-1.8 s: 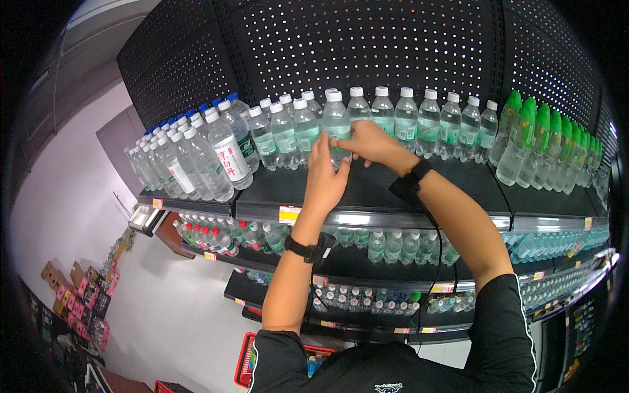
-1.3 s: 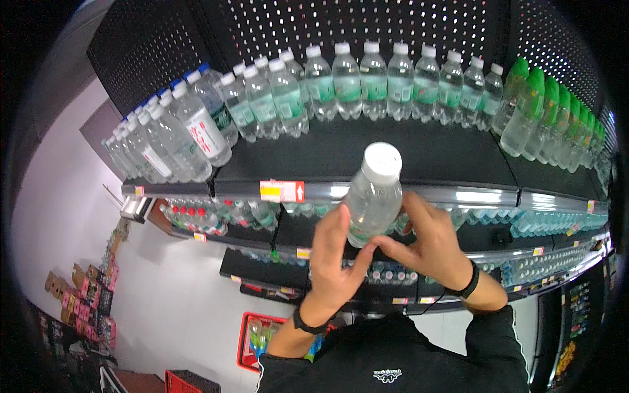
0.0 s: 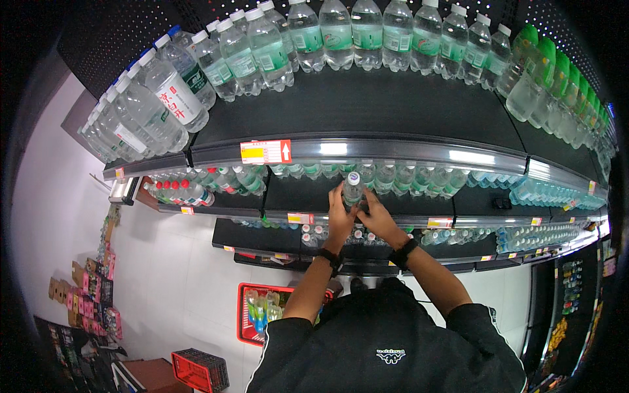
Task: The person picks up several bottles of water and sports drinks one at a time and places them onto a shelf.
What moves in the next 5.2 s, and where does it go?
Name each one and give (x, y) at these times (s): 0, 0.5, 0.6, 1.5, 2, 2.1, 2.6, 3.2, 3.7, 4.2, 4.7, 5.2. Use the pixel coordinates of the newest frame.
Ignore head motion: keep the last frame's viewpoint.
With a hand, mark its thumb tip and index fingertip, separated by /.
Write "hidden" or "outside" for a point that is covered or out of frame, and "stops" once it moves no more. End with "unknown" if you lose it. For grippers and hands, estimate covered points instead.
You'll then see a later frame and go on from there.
small water bottle with green label: (352, 191) (342, 174) (343, 179) stops
small water bottle with green label: (269, 52) (269, 52) (269, 52) (265, 47) (303, 186) (319, 213) (321, 203) (329, 187) (324, 179) stops
left hand: (357, 205)/(343, 182) (347, 188)/(332, 170) (346, 190)/(330, 173) (279, 69)/(247, 57) (316, 211)/(270, 184) (329, 234)/(289, 213) (333, 213)/(313, 199) (326, 197)/(316, 185) (333, 187)/(318, 178) (316, 204)/(320, 201) (340, 230)/(347, 229) (366, 247)/(372, 244)
right hand: (356, 212)/(363, 188) (351, 218)/(349, 206) (349, 219)/(344, 212) (267, 62)/(267, 44) (344, 244)/(333, 178) (348, 258)/(340, 203) (334, 228)/(337, 199) (332, 211)/(335, 194) (336, 218)/(334, 195) (335, 245)/(333, 246) (346, 205)/(338, 200) (354, 227)/(348, 228)

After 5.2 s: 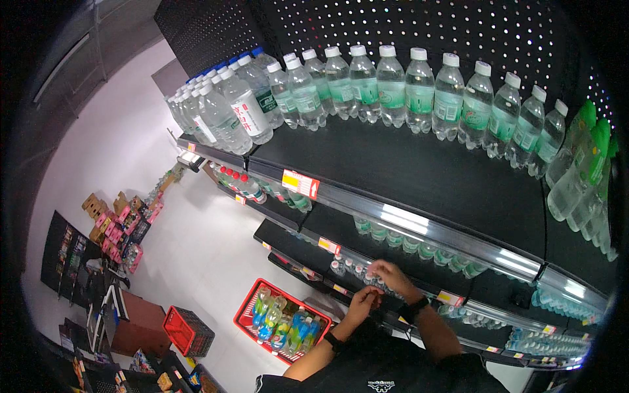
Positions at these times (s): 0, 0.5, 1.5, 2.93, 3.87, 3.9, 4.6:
small water bottle with green label: (306, 95) (306, 95) (316, 87) (341, 217) (350, 212) stops
small water bottle with green label: (284, 97) (284, 97) (284, 97) (284, 97) (284, 97) (284, 97) (290, 77)
left hand: (377, 292)/(383, 292) (345, 261)/(353, 261) (329, 112)/(314, 98) (353, 232)/(341, 212) (285, 193)/(291, 188) (278, 170)/(283, 161) (298, 107)/(280, 90)
right hand: (376, 271)/(371, 269) (363, 296)/(360, 298) (303, 100)/(318, 79) (345, 248)/(356, 223) (296, 173)/(303, 178) (293, 153)/(302, 158) (298, 102)/(308, 92)

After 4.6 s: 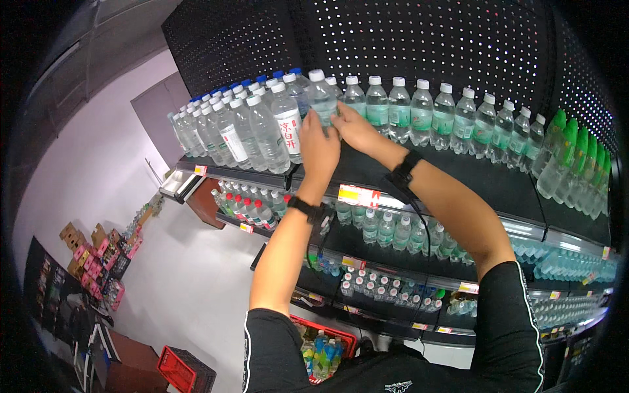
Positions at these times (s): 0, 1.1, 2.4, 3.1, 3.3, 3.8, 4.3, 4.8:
small water bottle with green label: (322, 102) (352, 248) (356, 232) hidden hidden hidden hidden hidden
small water bottle with green label: (532, 145) (532, 145) (532, 145) (532, 145) (532, 145) (526, 146) (547, 189) (448, 288)
left hand: (333, 130)/(312, 114) (357, 260)/(342, 244) (359, 236)/(343, 222) (426, 324)/(428, 323) (429, 328)/(430, 327) (424, 320)/(425, 318) (432, 297)/(435, 295) (452, 305)/(442, 275)
right hand: (334, 126)/(336, 118) (359, 268)/(364, 244) (389, 281)/(384, 284) (525, 209)/(516, 202) (546, 139)/(543, 127) (528, 120)/(534, 119) (562, 158)/(565, 150) (463, 278)/(460, 261)

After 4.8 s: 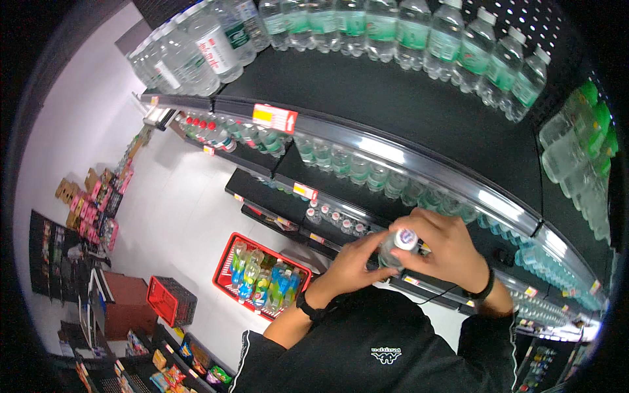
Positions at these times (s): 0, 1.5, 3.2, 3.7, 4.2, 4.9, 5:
small water bottle with green label: (526, 86) (526, 86) hidden (453, 292) (453, 228) (470, 236) (470, 236)
left hand: (394, 272)/(390, 232) (308, 198)/(315, 200) (381, 242)/(386, 246) (442, 310)/(452, 271) (451, 238)/(453, 216) (444, 231)/(446, 217) (473, 200)/(479, 179)
right hand: (402, 250)/(402, 227) (323, 265)/(295, 203) unknown

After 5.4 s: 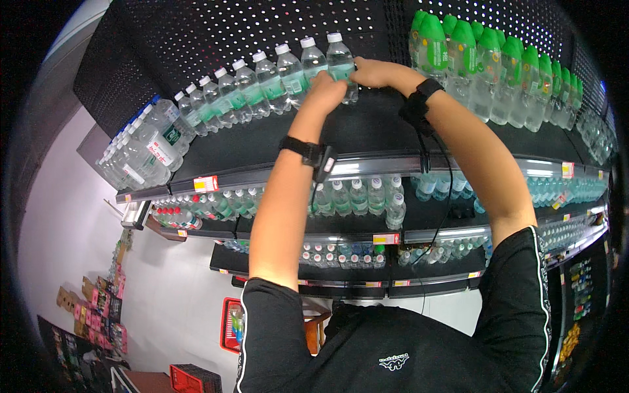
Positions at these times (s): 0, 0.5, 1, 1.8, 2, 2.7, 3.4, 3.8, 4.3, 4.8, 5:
small water bottle with green label: (341, 69) (345, 61) (357, 191) (374, 216) stops
small water bottle with green label: (314, 65) (314, 65) (314, 65) (314, 65) (314, 65) (307, 78) (306, 59) (338, 203) (355, 226) (357, 217) (359, 216)
left hand: (344, 84)/(331, 78) (342, 75)/(329, 59) (368, 228)/(320, 203) (377, 228)/(365, 215) (372, 227)/(362, 215) (301, 94)/(293, 86) (306, 82)/(289, 68) (346, 232)/(306, 205) (358, 237)/(344, 222) (361, 230)/(347, 219) (362, 227)/(350, 217)
right hand: (344, 79)/(350, 67) (352, 79)/(350, 62) (394, 239)/(385, 193) (379, 249)/(385, 223) (370, 263)/(375, 236) (329, 97)/(340, 101) (323, 84)/(316, 63) (379, 243)/(360, 201) (368, 254)/(366, 227) (365, 258)/(365, 231) (363, 257)/(366, 229)

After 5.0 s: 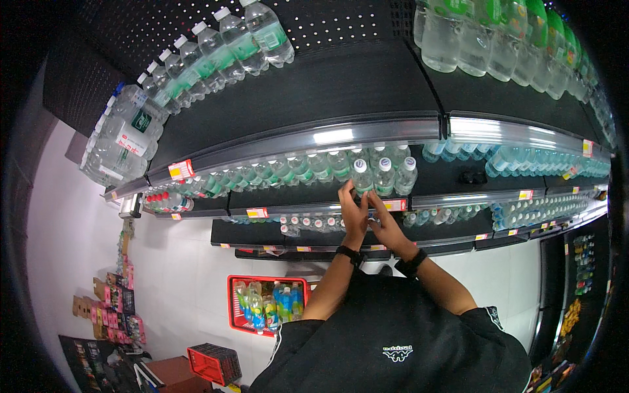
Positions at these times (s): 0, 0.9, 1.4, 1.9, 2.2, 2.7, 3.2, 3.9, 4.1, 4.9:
small water bottle with green label: (268, 34) (268, 34) (273, 29) (195, 84) (283, 207) (334, 185) stops
left hand: (366, 191)/(352, 179) (240, 110)/(252, 92) (275, 39)/(274, 33) (231, 115)/(177, 74) (307, 234)/(279, 198) (345, 202)/(333, 179) (345, 205)/(334, 187) (343, 206)/(336, 193) (349, 206)/(355, 202) (265, 187)/(281, 181)
right hand: (369, 224)/(370, 193) (348, 148)/(329, 139) (277, 38)/(288, 36) (273, 142)/(239, 67) (329, 245)/(321, 202) (349, 215)/(355, 186) (428, 207)/(429, 201) (402, 210)/(417, 189) (398, 217)/(399, 214) (338, 229)/(327, 224)

